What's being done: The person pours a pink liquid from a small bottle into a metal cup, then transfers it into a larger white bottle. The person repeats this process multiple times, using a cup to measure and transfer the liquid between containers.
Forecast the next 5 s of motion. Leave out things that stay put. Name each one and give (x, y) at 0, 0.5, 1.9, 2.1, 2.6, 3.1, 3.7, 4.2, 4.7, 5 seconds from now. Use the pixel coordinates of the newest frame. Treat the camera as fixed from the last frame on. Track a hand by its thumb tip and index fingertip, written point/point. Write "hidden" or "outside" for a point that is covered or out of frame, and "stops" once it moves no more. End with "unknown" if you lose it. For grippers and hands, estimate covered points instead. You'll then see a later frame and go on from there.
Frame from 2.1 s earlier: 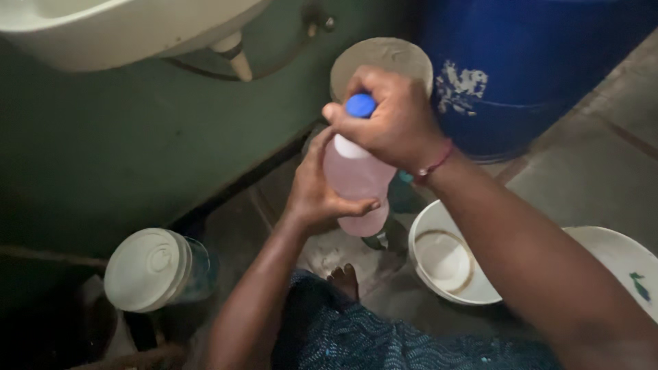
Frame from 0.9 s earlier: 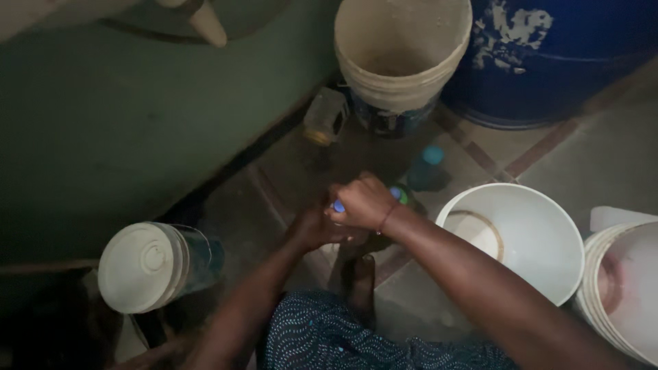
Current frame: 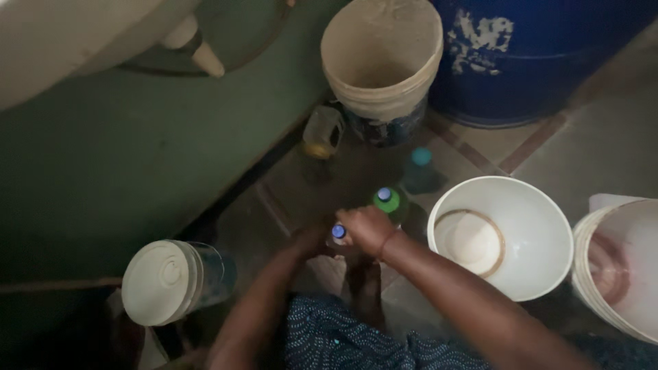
pink-filled plastic bottle with blue cap: (342, 239) (371, 237) stops
white rectangular plastic bottle: (614, 201) (614, 201) (614, 201) (602, 210) outside outside (647, 225) (574, 230) (538, 200) (532, 196)
small metal cup: hidden hidden (563, 264) (563, 264) (563, 264) (563, 264) (563, 264) (563, 264) (532, 249) (532, 251)
left hand: (344, 249)/(340, 216) (361, 216)/(364, 203) (572, 200)/(569, 192) (557, 216)/(556, 201) (607, 211)/(623, 183) outside (586, 241)/(575, 185) (538, 247)/(513, 194) (512, 227)/(491, 190) (510, 223)/(489, 192)
right hand: (344, 238)/(344, 223) (482, 220)/(483, 205) (622, 222)/(638, 205) (600, 231)/(613, 194) (649, 219)/outside outside outside (569, 253)/(571, 245) (528, 254)/(532, 250) (526, 255)/(530, 252)

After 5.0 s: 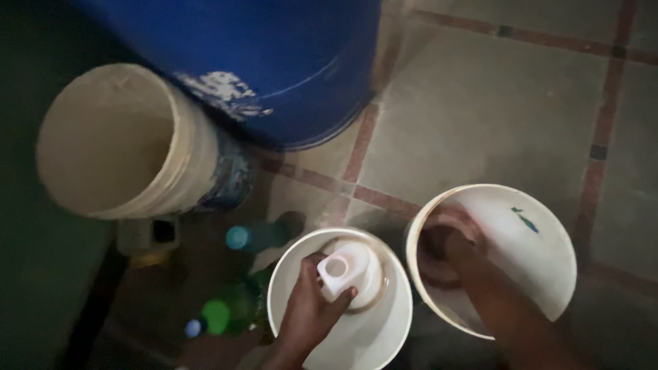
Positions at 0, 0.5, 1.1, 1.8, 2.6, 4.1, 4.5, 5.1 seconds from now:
white rectangular plastic bottle: (344, 269) (347, 280) (347, 322) (342, 299) (340, 299) (348, 300) stops
small metal cup: (436, 243) (445, 238) (505, 271) (502, 275) (411, 294) (389, 306) stops
left hand: (354, 289)/(324, 256) (361, 300)/(327, 264) (362, 340)/(328, 291) (364, 315)/(324, 274) (360, 316)/(337, 269) stops
right hand: (432, 250)/(435, 243) (447, 253)/(448, 243) (498, 306)/(514, 286) (480, 298)/(518, 249) (402, 326)/(418, 255) (390, 341)/(383, 269) (388, 337)/(379, 272) (394, 333)/(380, 272)

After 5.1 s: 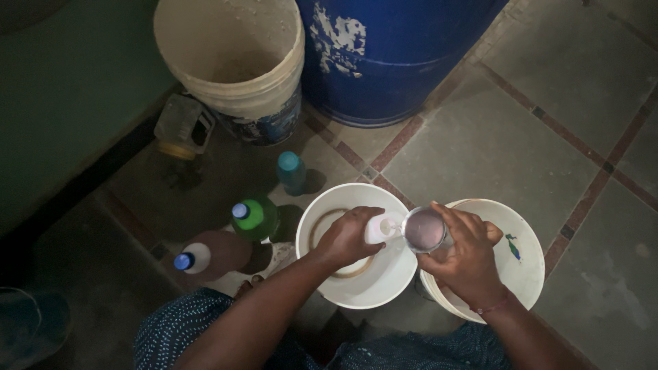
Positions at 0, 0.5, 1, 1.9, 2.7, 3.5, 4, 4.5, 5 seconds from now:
small metal cup: (428, 232) (426, 232) (425, 232) (420, 231) (418, 231) (416, 231) stops
right hand: (418, 258)/(435, 207) (415, 258)/(432, 205) (416, 258)/(430, 204) (417, 256)/(425, 205) (416, 255)/(422, 205) (415, 255)/(419, 206) (416, 253)/(417, 207) stops

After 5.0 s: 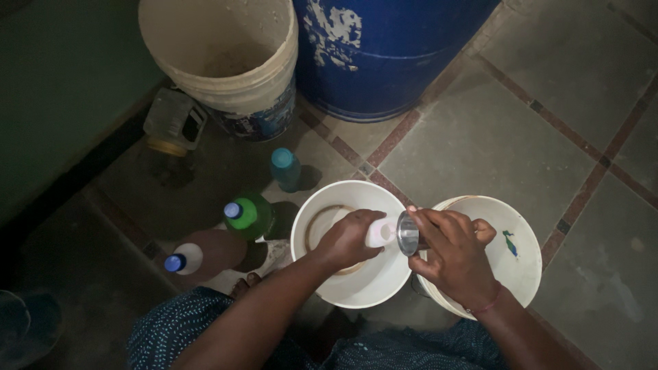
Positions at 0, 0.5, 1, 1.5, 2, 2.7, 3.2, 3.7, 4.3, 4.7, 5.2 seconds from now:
white rectangular plastic bottle: (381, 233) (382, 233) (384, 233) (385, 231) (378, 227) (372, 222) (367, 219) (370, 221) (377, 221) (380, 226) (386, 227)
small metal cup: (411, 234) (411, 235) (423, 230) (486, 236) (461, 247) (436, 244) (425, 253) (430, 232) (490, 238) (533, 247) (492, 241)
left hand: (380, 253)/(383, 214) (382, 253)/(384, 215) (382, 252)/(384, 215) (382, 250)/(384, 212) (378, 244)/(377, 208) (373, 237)/(370, 202) (369, 236)/(365, 201) (372, 237)/(368, 202) (383, 239)/(376, 202) (383, 244)/(377, 206) (389, 246)/(384, 208)
right hand: (413, 256)/(413, 211) (413, 257)/(409, 211) (414, 255)/(429, 199) (477, 255)/(488, 213) (454, 259)/(463, 236) (433, 247)/(438, 246) (427, 246)/(429, 244) (435, 228)/(434, 220) (476, 250)/(500, 222) (512, 259)/(553, 229) (466, 258)/(509, 220)

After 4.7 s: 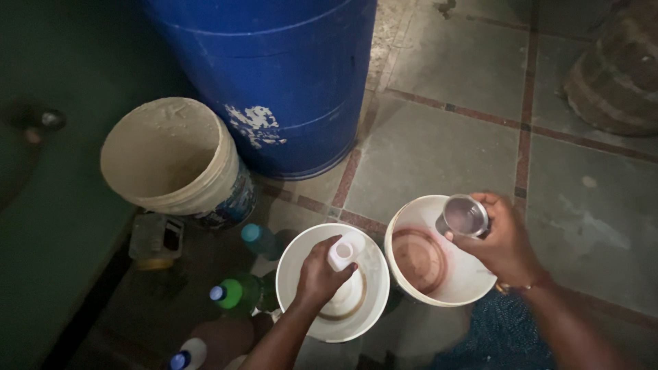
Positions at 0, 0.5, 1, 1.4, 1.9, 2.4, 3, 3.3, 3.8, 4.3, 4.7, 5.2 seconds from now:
small metal cup: (463, 219) (426, 228) (397, 236) (387, 238) (384, 241) stops
left hand: (355, 267)/(338, 236) (360, 266)/(343, 235) (363, 268)/(349, 236) (363, 268)/(350, 235) (363, 268)/(351, 235) (362, 268)/(349, 236) (360, 268)/(347, 235) (360, 268)/(347, 236) (360, 267)/(346, 235) (359, 268)/(347, 235) stops
right hand: (450, 236)/(471, 198) (413, 250)/(432, 206) (390, 259)/(400, 214) (382, 260)/(390, 213) (383, 265)/(379, 215) (384, 267)/(379, 215) (382, 267)/(377, 215) (383, 265)/(377, 215) (383, 266)/(375, 215) stops

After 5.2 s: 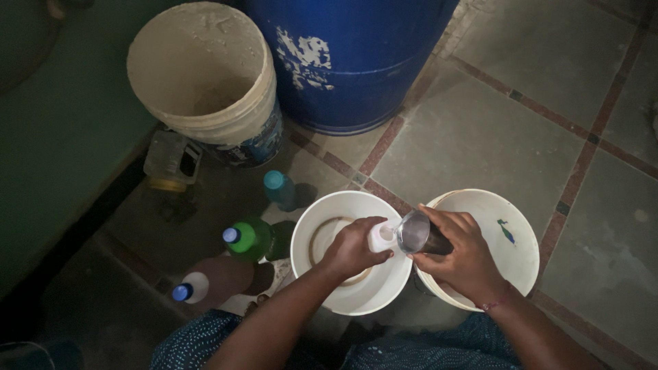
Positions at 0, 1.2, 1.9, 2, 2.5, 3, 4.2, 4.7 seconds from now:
white rectangular plastic bottle: (383, 236) (384, 237) (384, 238) (384, 238) (384, 239) (383, 240) (379, 231) (372, 228)
small metal cup: (423, 234) (420, 235) (420, 237) (420, 237) (418, 237) (415, 239) (452, 230) (437, 237)
left hand: (391, 256)/(384, 217) (392, 257)/(386, 219) (391, 257)/(385, 219) (391, 258)/(385, 220) (391, 259)/(385, 221) (391, 260)/(386, 222) (385, 249)/(378, 214) (378, 243)/(368, 211)
right hand: (414, 259)/(420, 206) (412, 259)/(416, 207) (413, 262)/(426, 215) (412, 262)/(426, 216) (407, 263)/(417, 220) (403, 263)/(411, 221) (446, 243)/(461, 222) (435, 246)/(444, 236)

